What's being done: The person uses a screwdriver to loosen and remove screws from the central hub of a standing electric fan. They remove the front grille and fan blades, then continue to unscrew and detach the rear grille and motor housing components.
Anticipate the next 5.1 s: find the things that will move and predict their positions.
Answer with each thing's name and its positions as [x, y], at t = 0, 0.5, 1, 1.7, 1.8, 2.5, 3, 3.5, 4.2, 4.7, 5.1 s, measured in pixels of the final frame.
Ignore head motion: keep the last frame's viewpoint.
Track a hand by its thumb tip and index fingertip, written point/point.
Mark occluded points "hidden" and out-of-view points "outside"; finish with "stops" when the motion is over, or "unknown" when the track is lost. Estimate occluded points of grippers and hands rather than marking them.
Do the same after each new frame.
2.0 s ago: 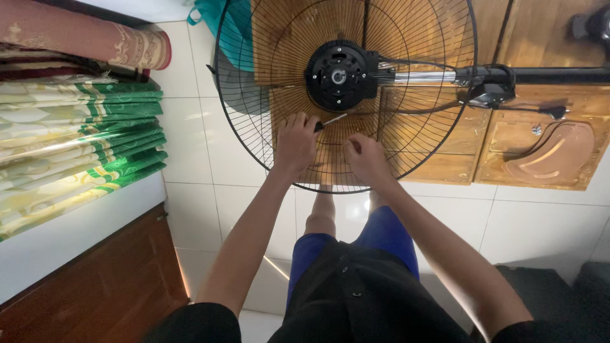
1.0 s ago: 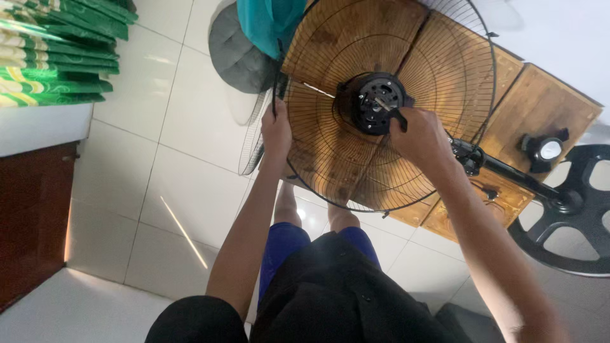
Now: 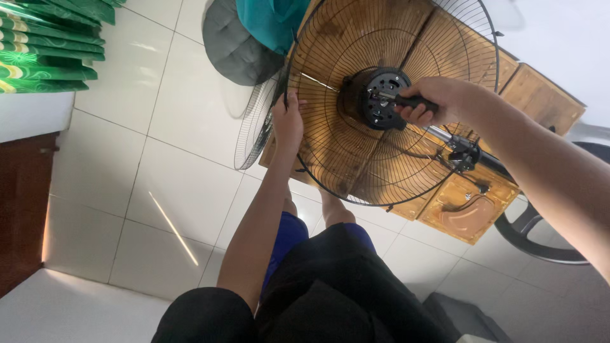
black-handled screwdriver: [400, 99] [383, 92] [388, 90] [386, 93] [391, 92] [388, 93] [380, 94] [392, 98] [404, 103] [398, 101] [406, 103]
black standing fan with wire grille: [382, 98] [380, 96] [379, 95] [380, 98] [379, 100] [378, 98] [377, 97] [377, 98] [390, 104] [389, 109] [385, 108]
left hand: [291, 95]/[297, 94] [293, 90]/[299, 89] [293, 91]/[299, 92] [295, 90]/[301, 92] [294, 91]/[301, 91] [293, 91]/[301, 93] [291, 92]/[298, 96] [290, 94]/[297, 96] [294, 105]/[301, 113] [288, 130]/[286, 121] [290, 132]/[288, 128]
right hand: [402, 92]/[399, 109] [401, 103]/[412, 102] [405, 104]/[416, 102] [411, 104]/[420, 100] [410, 108]/[417, 100] [410, 100]/[416, 103] [402, 112]/[409, 99] [382, 97]/[385, 109] [399, 105]/[404, 106] [414, 109]/[418, 111] [400, 99]/[402, 107]

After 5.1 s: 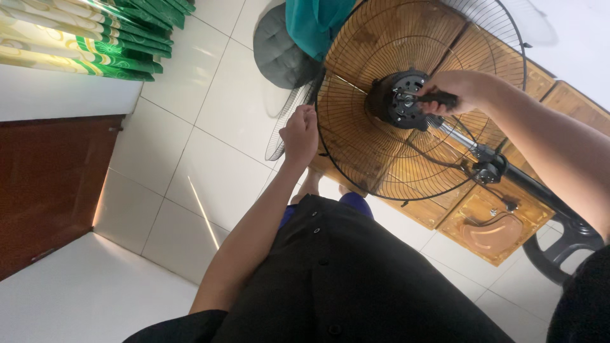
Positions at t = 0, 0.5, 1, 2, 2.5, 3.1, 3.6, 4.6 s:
black-handled screwdriver: [424, 97] [413, 95] [413, 89] [422, 90] [420, 90] [458, 244] [490, 269] [515, 259]
small silver screw: hidden hidden hidden hidden [398, 89] [449, 200] hidden hidden
left hand: [312, 110]/[311, 108] [310, 107]/[311, 104] [389, 89]/[396, 76] [397, 90]/[397, 85] [394, 88]/[391, 88] [452, 196]/[449, 197] [500, 213]/[498, 209] [500, 220]/[496, 215]
right hand: [418, 93]/[420, 102] [422, 99]/[430, 110] [422, 95]/[424, 84] [423, 87]/[431, 101] [427, 100]/[434, 90] [460, 250]/[452, 247] [490, 276]/[482, 270] [515, 269]/[510, 257]

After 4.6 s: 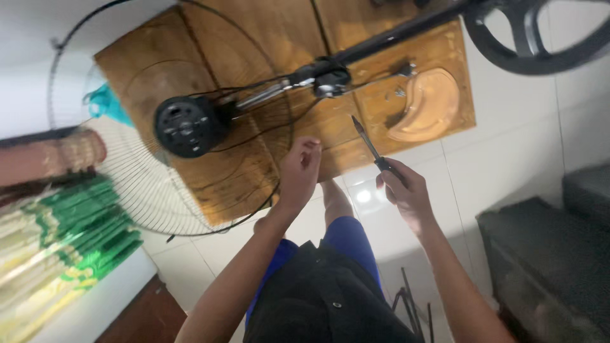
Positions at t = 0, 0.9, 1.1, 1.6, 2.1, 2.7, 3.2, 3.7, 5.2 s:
black-handled screwdriver: [378, 160] [191, 170] [193, 167] [200, 153] [189, 148] [201, 143] [210, 139] [191, 139] [188, 138]
left hand: [319, 145]/[318, 142] [188, 216]/[178, 200] [191, 216]/[182, 200] [192, 216]/[182, 200] [188, 213]/[181, 201] [179, 177]/[192, 175] [226, 116]/[229, 116] [198, 125]/[213, 125] [197, 129]/[214, 125]
right hand: [382, 173]/[378, 160] [194, 177]/[196, 170] [197, 176]/[197, 168] [201, 160]/[207, 153] [188, 148]/[193, 157] [192, 151]/[197, 143] [170, 152]/[182, 164] [198, 166]/[195, 147] [159, 148]/[180, 159]

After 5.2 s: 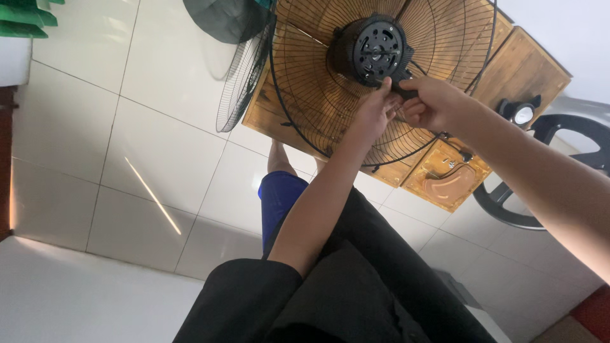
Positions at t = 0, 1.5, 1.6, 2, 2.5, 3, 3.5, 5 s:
black-handled screwdriver: [396, 87] [398, 91] [401, 94] [397, 95] [394, 93] [405, 102] [401, 97] [405, 94]
left hand: [388, 80]/[398, 89] [400, 77]/[406, 82] [399, 84]/[408, 86] [398, 82]/[407, 92] [394, 78]/[402, 84] [403, 91]/[413, 97] [405, 85]/[411, 97] [400, 91]/[410, 102]
right hand: [396, 82]/[395, 105] [399, 87]/[424, 114] [402, 84]/[423, 116] [397, 85]/[395, 103] [390, 105]/[408, 94] [409, 96]/[409, 108] [404, 114]/[417, 106] [405, 99]/[411, 108]

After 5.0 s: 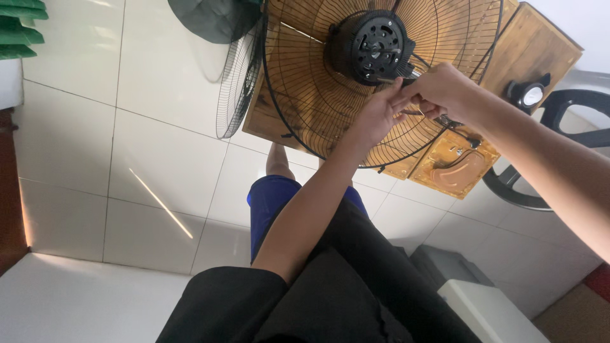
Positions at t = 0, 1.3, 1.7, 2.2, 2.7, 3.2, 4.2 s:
left hand: [397, 79]/[408, 89] [302, 85]/[305, 76] [282, 81]/[284, 75] [285, 79]/[288, 71] [284, 77]/[287, 69] [285, 78]/[288, 71] [278, 77]/[283, 71]
right hand: [402, 89]/[410, 98] [403, 87]/[399, 100] [403, 99]/[406, 104] [397, 85]/[414, 97] [409, 94]/[421, 99] [402, 73]/[405, 87] [392, 86]/[399, 98]

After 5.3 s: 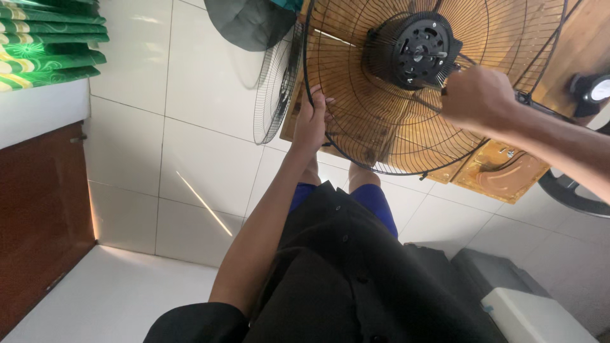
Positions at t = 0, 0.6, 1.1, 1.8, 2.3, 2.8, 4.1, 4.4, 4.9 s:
black-handled screwdriver: [438, 89] [439, 95] [419, 83] [434, 87] [446, 86] [438, 84] [438, 87] hidden hidden
black standing fan with wire grille: [417, 51] [414, 50] [415, 48] [417, 49] [415, 49] [418, 48] [416, 47] [440, 51] [436, 52]
left hand: [318, 92]/[320, 85] [316, 92]/[320, 83] [316, 90]/[320, 82] [319, 89]/[322, 81] [316, 91]/[319, 82] [319, 88]/[321, 80] [313, 96]/[302, 89] [342, 111]/[330, 93] [346, 129]/[343, 109]
right hand: [452, 102]/[464, 107] [440, 91]/[434, 109] [438, 109]/[443, 104] [451, 108]/[458, 110] [446, 80]/[446, 102] [462, 98]/[466, 96] [444, 89]/[449, 100] [449, 104]/[453, 99] [437, 81]/[446, 99]

